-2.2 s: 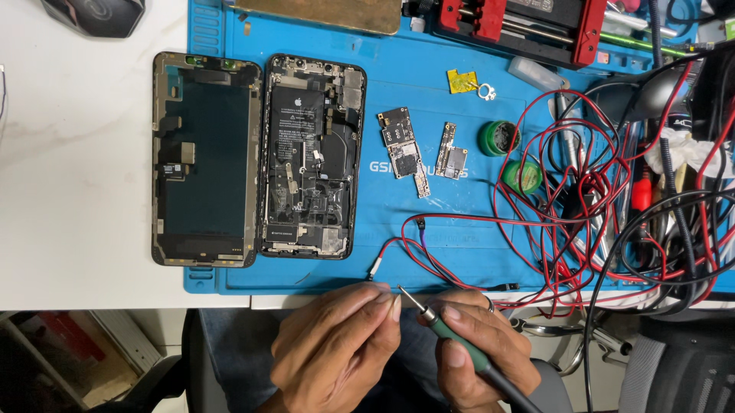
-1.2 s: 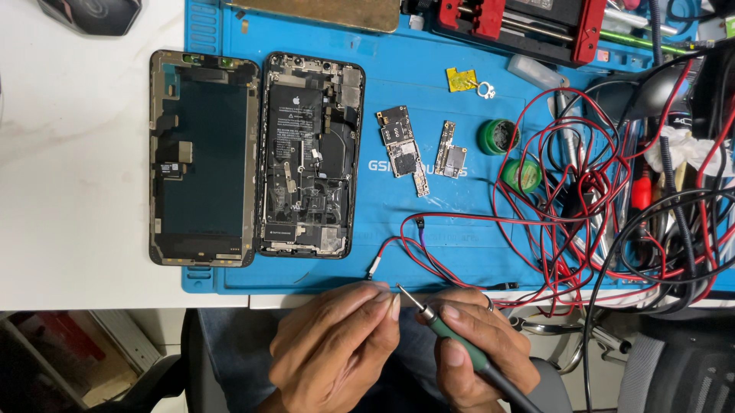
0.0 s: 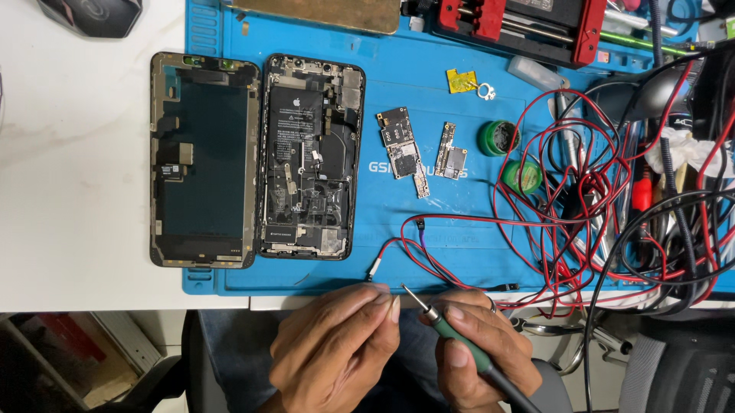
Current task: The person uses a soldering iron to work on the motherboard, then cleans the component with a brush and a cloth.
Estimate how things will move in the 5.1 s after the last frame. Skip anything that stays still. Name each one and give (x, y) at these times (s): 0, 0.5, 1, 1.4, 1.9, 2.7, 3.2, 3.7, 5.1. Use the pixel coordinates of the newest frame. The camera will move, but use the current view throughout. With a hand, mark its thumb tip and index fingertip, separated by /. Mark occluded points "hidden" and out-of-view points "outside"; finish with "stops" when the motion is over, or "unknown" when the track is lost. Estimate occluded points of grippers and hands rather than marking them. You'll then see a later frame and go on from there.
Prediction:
right hand: (456, 352)/(456, 318) (451, 357)/(453, 320) (449, 357)/(451, 322) (446, 357)/(449, 324) (442, 356)/(446, 325) (440, 356)/(442, 324) (441, 357)/(442, 326) (442, 355)/(445, 324) (444, 356)/(450, 324)

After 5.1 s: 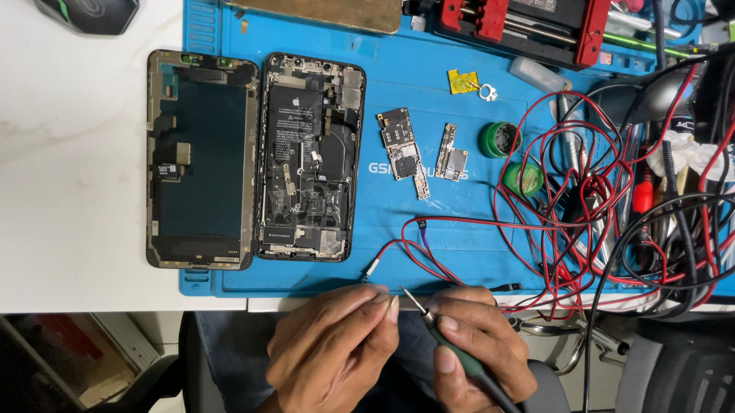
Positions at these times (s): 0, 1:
green-handled soldering iron: (457, 351) outside
left hand: (396, 306)/(385, 308) outside
right hand: (443, 359)/(449, 327) outside/(475, 409)

